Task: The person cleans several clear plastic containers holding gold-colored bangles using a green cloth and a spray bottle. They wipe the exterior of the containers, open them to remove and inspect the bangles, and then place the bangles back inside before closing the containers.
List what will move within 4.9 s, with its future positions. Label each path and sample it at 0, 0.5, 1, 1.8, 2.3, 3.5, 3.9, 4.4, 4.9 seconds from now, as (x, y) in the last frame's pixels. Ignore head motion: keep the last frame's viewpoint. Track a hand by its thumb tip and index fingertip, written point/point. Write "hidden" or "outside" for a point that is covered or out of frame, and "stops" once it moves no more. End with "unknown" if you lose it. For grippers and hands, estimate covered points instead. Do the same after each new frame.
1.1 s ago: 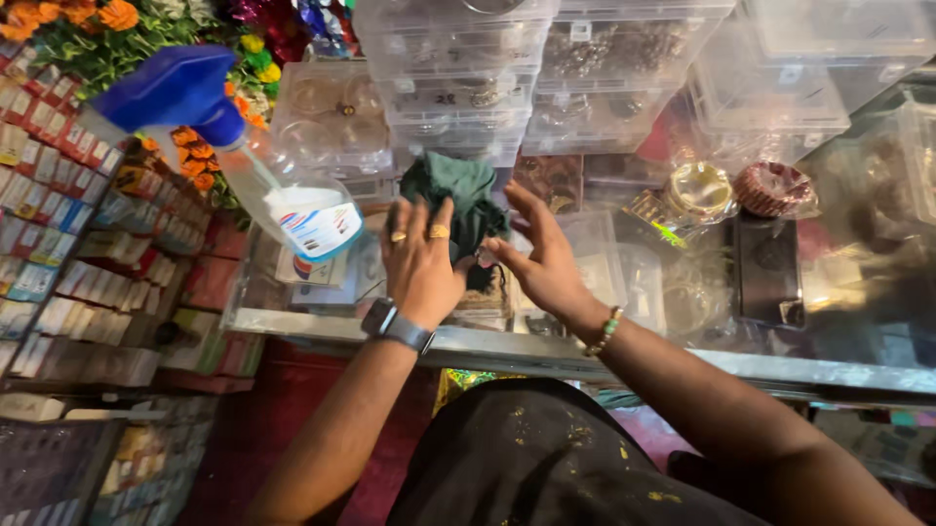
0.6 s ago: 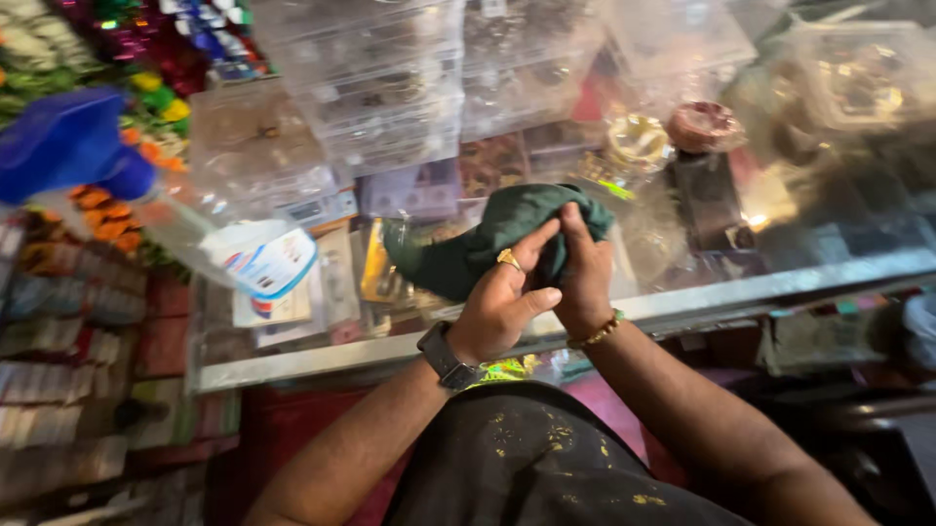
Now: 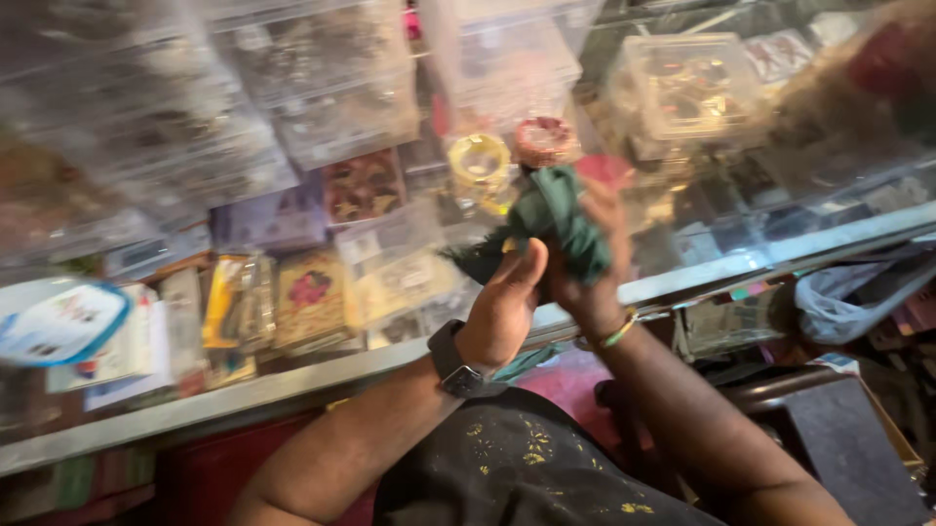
green cloth: (544, 226) (754, 158) (774, 236) (246, 271) (283, 208) (297, 241) (293, 273) (308, 314) (268, 316)
square clear plastic box of gold bangles: (690, 94) (694, 84) (667, 155) (346, 262) (306, 284) (284, 276) (286, 274) (297, 278) (303, 285)
left hand: (541, 246)/(561, 206) (711, 109)/(656, 109) (645, 177)/(620, 136) (298, 374)/(269, 309) (275, 382)/(193, 329) (208, 347)/(224, 320) (185, 348)/(215, 315) (168, 353)/(157, 309) (186, 357)/(159, 307)
right hand: (557, 229)/(585, 198) (777, 122)/(782, 113) (775, 234)/(767, 231) (285, 275)/(263, 209) (268, 248)/(277, 191) (277, 276)/(270, 235) (278, 297)/(268, 263) (343, 394)/(287, 381) (278, 414)/(220, 369)

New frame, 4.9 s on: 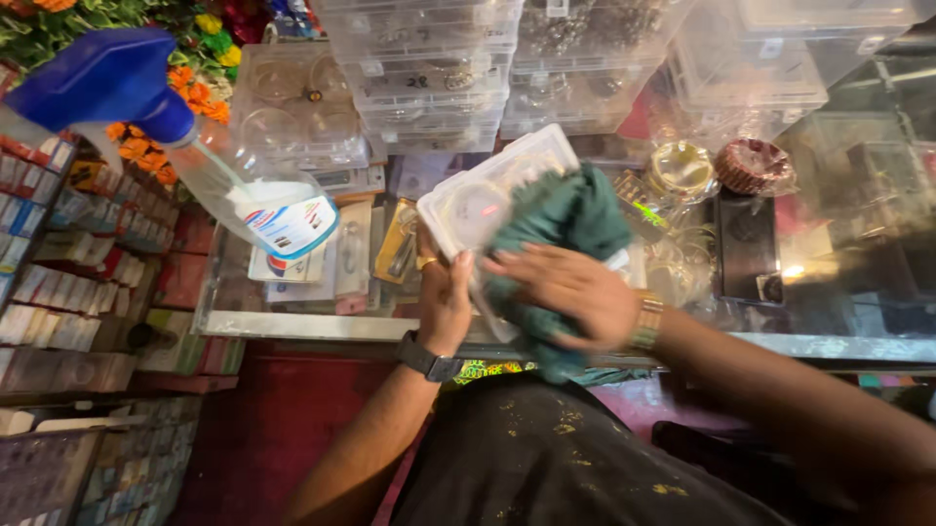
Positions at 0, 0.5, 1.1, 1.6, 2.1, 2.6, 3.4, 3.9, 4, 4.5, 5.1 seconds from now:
green cloth: (560, 245) (625, 183) (620, 299) (576, 289) (573, 308) (662, 265) (627, 147) (614, 246) (590, 303) (634, 281) (632, 164)
square clear plastic box of gold bangles: (515, 231) (539, 242) (484, 235) (507, 203) (484, 204) (544, 197) (525, 208) (513, 207) (509, 217) (536, 212) (529, 218)
left hand: (465, 256)/(438, 208) (489, 261)/(472, 216) (420, 251)/(435, 220) (473, 247)/(491, 233) (464, 248)/(482, 231) (455, 285)/(482, 252) (503, 257)/(494, 242) (498, 266)/(490, 249) (497, 266)/(497, 251) (493, 298)/(511, 249) (523, 294)/(482, 238)
right hand: (533, 331)/(506, 276) (610, 171)/(597, 114) (626, 273)/(613, 248) (593, 300)/(597, 238) (582, 348)/(559, 291) (651, 244)/(628, 201) (653, 149)/(640, 115) (591, 215)/(570, 210) (581, 245)/(569, 233) (608, 214)/(580, 228) (601, 159)/(628, 95)

